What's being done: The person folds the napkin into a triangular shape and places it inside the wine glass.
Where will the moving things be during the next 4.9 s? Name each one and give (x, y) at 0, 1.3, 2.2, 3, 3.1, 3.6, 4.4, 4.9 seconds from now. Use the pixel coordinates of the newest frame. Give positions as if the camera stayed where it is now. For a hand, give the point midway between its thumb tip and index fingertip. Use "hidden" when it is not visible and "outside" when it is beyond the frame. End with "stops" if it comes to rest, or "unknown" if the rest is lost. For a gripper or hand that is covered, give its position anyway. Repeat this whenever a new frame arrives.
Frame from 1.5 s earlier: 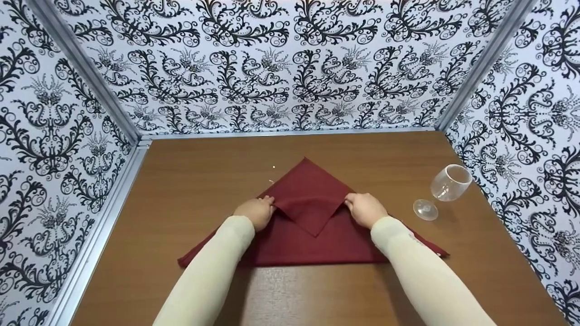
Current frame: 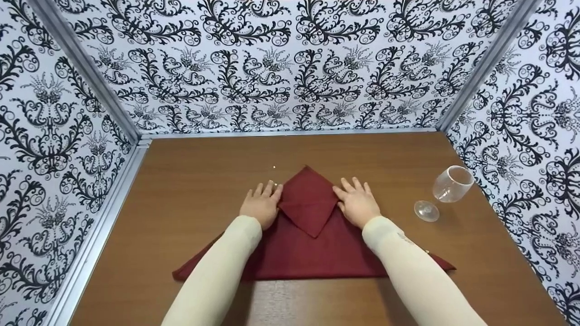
dark red cloth napkin: (311, 237) (311, 244) (311, 245) (311, 245) (311, 245) (309, 236) (307, 225) (307, 219)
left hand: (282, 199) (285, 203) (288, 188) (298, 225) (297, 234) unknown
right hand: (338, 199) (338, 200) (337, 181) (326, 224) (327, 231) (327, 230) unknown

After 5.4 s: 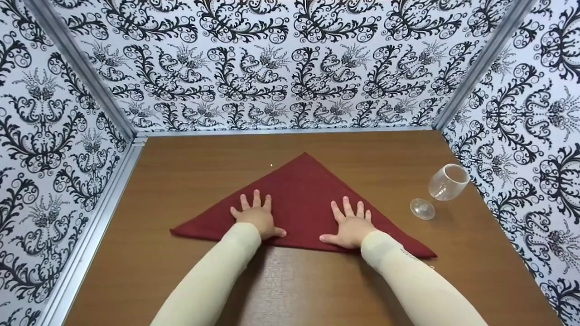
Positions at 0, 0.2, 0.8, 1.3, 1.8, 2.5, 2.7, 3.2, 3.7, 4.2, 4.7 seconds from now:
dark red cloth napkin: (304, 212) (304, 210) (305, 207) (307, 204) (307, 202) (307, 199) stops

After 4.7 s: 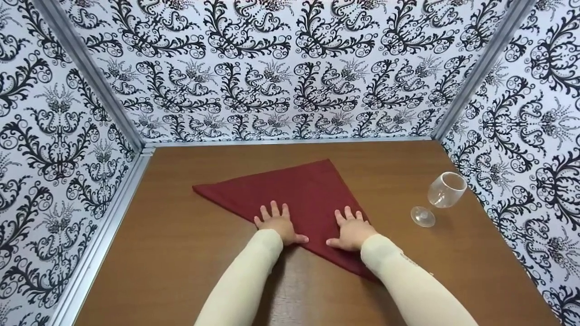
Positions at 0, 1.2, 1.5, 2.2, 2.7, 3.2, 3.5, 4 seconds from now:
left hand: (298, 224) (306, 225) (306, 221) (310, 225) (320, 234) (317, 233) (326, 239) (326, 246)

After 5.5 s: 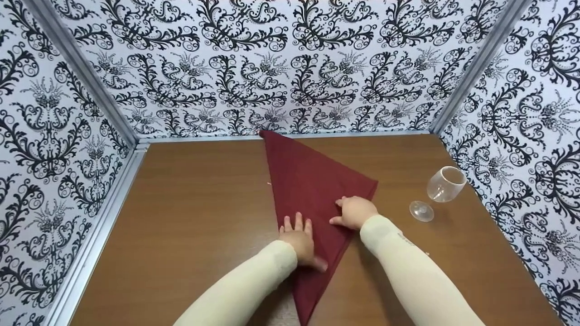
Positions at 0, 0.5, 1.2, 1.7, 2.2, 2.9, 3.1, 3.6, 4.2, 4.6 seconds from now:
dark red cloth napkin: (316, 204) (318, 207) (319, 213) (318, 214) (315, 215) (311, 218) (308, 219) stops
left hand: (320, 246) (314, 247) (309, 238) (306, 235) (305, 232) (299, 232) stops

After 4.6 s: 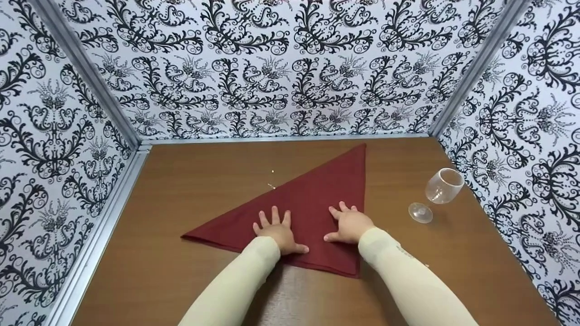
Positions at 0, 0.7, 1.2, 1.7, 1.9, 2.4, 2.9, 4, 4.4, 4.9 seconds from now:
dark red cloth napkin: (307, 216) (304, 213) (303, 211) (304, 210) (304, 209) (304, 207) (303, 207) (304, 203) stops
right hand: (329, 225) (327, 228) (324, 227) (323, 229) (323, 229) (323, 229) (319, 234) (316, 245) (317, 251) (317, 264)

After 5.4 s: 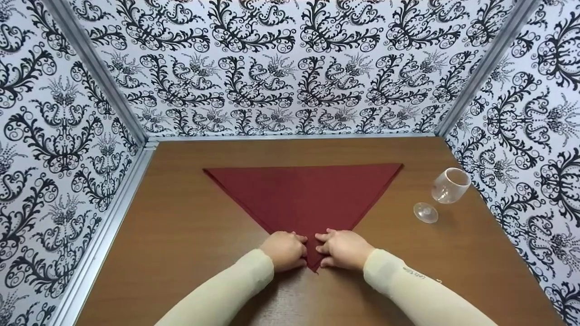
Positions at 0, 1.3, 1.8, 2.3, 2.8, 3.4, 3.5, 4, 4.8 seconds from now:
left hand: (308, 263) (305, 256) (307, 236) (305, 243) (308, 246) (307, 243) (307, 243) (298, 239) (300, 235)
right hand: (320, 260) (317, 256) (318, 241) (319, 241) (319, 247) (320, 245) (321, 244) (325, 238) (324, 235)

